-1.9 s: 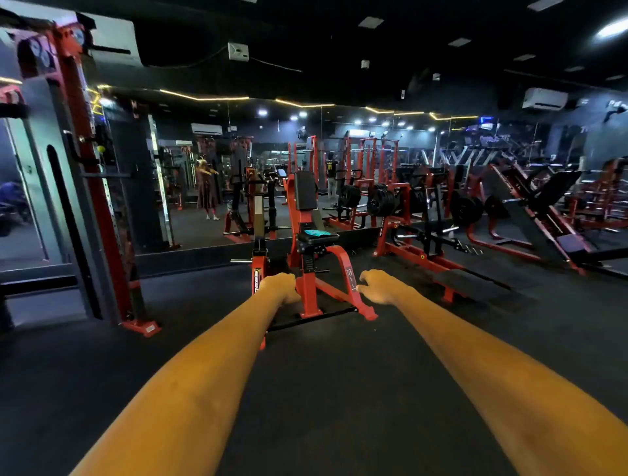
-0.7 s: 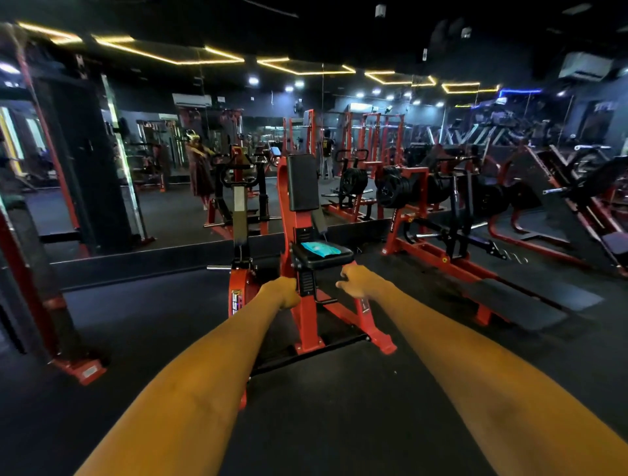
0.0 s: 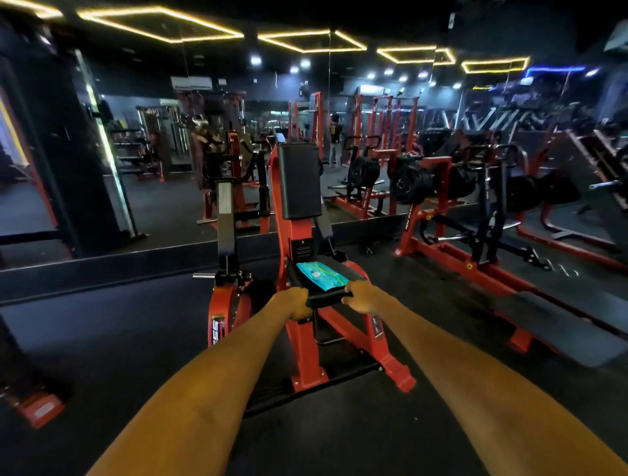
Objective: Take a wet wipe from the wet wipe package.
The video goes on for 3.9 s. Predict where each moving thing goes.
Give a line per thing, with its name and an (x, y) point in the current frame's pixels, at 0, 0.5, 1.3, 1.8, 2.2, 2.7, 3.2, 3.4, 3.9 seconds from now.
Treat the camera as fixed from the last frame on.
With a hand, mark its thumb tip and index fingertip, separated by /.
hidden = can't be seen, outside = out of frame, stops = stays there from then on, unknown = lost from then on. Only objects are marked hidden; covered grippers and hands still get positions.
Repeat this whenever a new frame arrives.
teal wet wipe package: (323, 276) (323, 276) (325, 263) stops
white wet wipe: hidden hidden hidden hidden hidden hidden (329, 252) (343, 250) hidden
left hand: (309, 311)/(305, 300) (311, 285)/(310, 276) (316, 259)/(314, 245) (316, 269)/(313, 266) (320, 264)/(318, 261) (322, 268)/(317, 260) (322, 268)/(317, 261) (322, 269)/(317, 262) (322, 267)/(311, 253)
right hand: (344, 300)/(348, 296) (333, 276)/(338, 270) (332, 263)/(331, 254) (334, 271)/(331, 262) (330, 260)/(331, 259) (322, 264)/(326, 267) (335, 255)/(332, 254) (345, 249)/(343, 248) (326, 267)/(318, 266)

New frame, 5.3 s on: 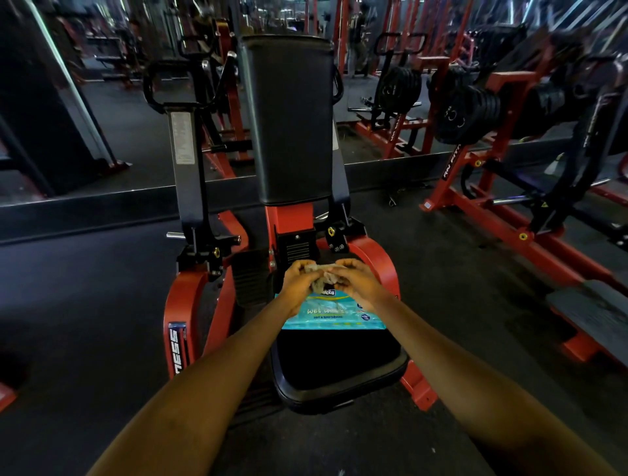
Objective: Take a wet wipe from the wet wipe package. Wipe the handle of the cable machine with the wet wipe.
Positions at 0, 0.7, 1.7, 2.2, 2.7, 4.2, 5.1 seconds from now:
white wet wipe: (323, 278) (330, 277) (320, 275) (327, 277) (330, 280) (198, 302) outside
left hand: (322, 274)/(316, 268) (319, 273)/(322, 268) (322, 264)/(327, 274) (316, 282)/(323, 274) (320, 289)/(325, 276) (164, 335)/(147, 340) unknown
right hand: (329, 272)/(334, 266) (335, 272)/(337, 268) (325, 274)/(329, 271) (337, 280)/(334, 276) (333, 289)/(339, 273) (195, 299)/(188, 295) outside

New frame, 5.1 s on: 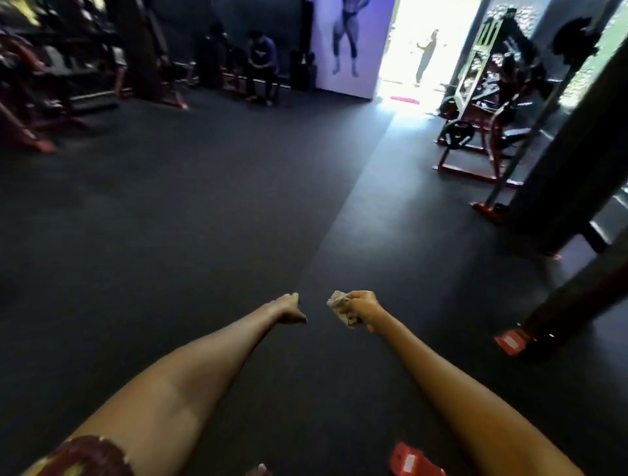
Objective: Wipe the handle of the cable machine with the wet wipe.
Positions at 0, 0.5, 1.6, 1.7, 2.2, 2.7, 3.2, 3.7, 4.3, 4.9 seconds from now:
white wet wipe: (342, 307) (219, 255) (18, 191) outside outside outside outside outside outside outside
left hand: (301, 319)/(288, 302) (182, 286)/(171, 281) outside outside outside outside outside outside outside outside
right hand: (337, 309)/(335, 307) (222, 256)/(220, 258) (20, 190)/(21, 186) outside outside outside outside outside outside outside

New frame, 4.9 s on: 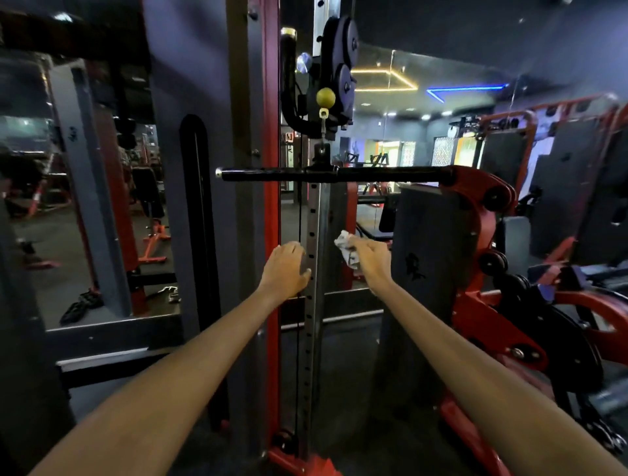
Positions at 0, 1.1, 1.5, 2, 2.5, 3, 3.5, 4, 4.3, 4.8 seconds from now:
white wet wipe: (347, 248) (346, 168) (346, 168) (348, 172) (352, 169) (347, 169) (348, 168) (341, 171) (362, 168) (360, 173)
black straight cable bar handle: (332, 175) (322, 172) (320, 172) stops
left hand: (309, 266)/(303, 249) (329, 187)/(325, 157) (327, 181)/(323, 159) (326, 181)/(322, 159) (327, 179)/(322, 159) (326, 179)/(322, 160) (326, 183)/(321, 160) (326, 184)/(322, 160) (326, 185)/(320, 159) (347, 188)/(341, 162)
right hand: (349, 239)/(343, 248) (353, 170)/(352, 162) (351, 172)/(347, 164) (357, 177)/(351, 169) (356, 170)/(350, 165) (354, 172)/(348, 165) (350, 173)/(345, 167) (348, 175)/(343, 167) (368, 170)/(364, 163) (366, 180)/(359, 171)

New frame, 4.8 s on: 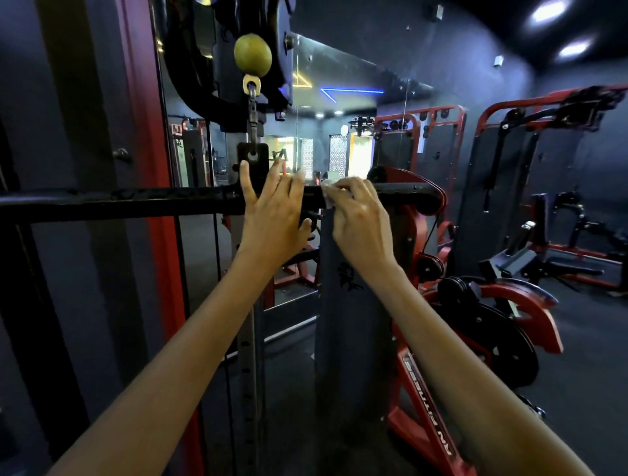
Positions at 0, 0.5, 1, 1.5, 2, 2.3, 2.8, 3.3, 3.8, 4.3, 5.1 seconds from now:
white wet wipe: (330, 194) (350, 192) (372, 187) (365, 197) (369, 199) (354, 196) (369, 195) (381, 190) (402, 193) (413, 197) (429, 214)
left hand: (305, 217)/(293, 173) (309, 210)/(287, 187) (314, 209)/(292, 188) (314, 210)/(291, 189) (316, 210)/(291, 190) (316, 209)/(291, 191) (323, 210)/(294, 188) (347, 202)/(320, 185) (340, 206)/(312, 190) (342, 208)/(318, 189) (346, 207)/(323, 188)
right hand: (341, 205)/(329, 189) (369, 197)/(357, 183) (386, 192)/(375, 181) (383, 204)/(370, 193) (386, 210)/(375, 198) (369, 204)/(356, 192) (380, 197)/(370, 186) (390, 197)/(377, 186) (421, 201)/(407, 191) (418, 196)/(409, 187) (434, 212)/(432, 198)

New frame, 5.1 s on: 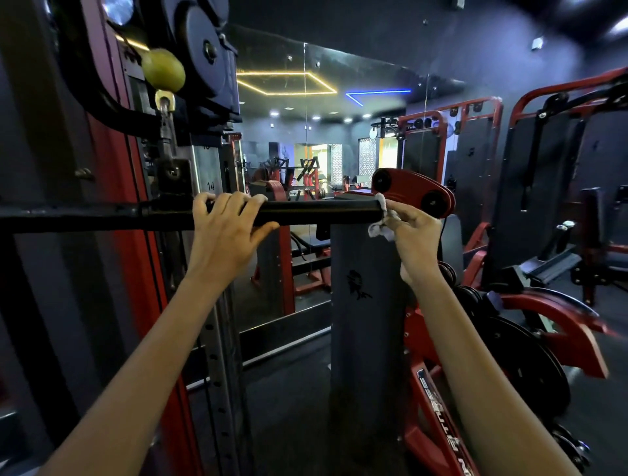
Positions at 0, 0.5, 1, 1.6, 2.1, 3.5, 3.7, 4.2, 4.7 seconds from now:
white wet wipe: (381, 221) (376, 228) (358, 204) (338, 217) (307, 221) (271, 223) (254, 224) (347, 213) (341, 209)
left hand: (273, 218)/(255, 198) (269, 233)/(257, 185) (169, 225)/(187, 186) (162, 230)/(185, 185) (169, 232)/(191, 187) (199, 245)/(203, 187) (207, 243)/(205, 188) stops
right hand: (385, 218)/(383, 203) (376, 226)/(381, 224) (363, 197)/(374, 193) (351, 218)/(353, 212) (313, 223)/(314, 216) (276, 224)/(285, 219) (263, 224)/(264, 219) (360, 214)/(363, 207) (346, 215)/(346, 207)

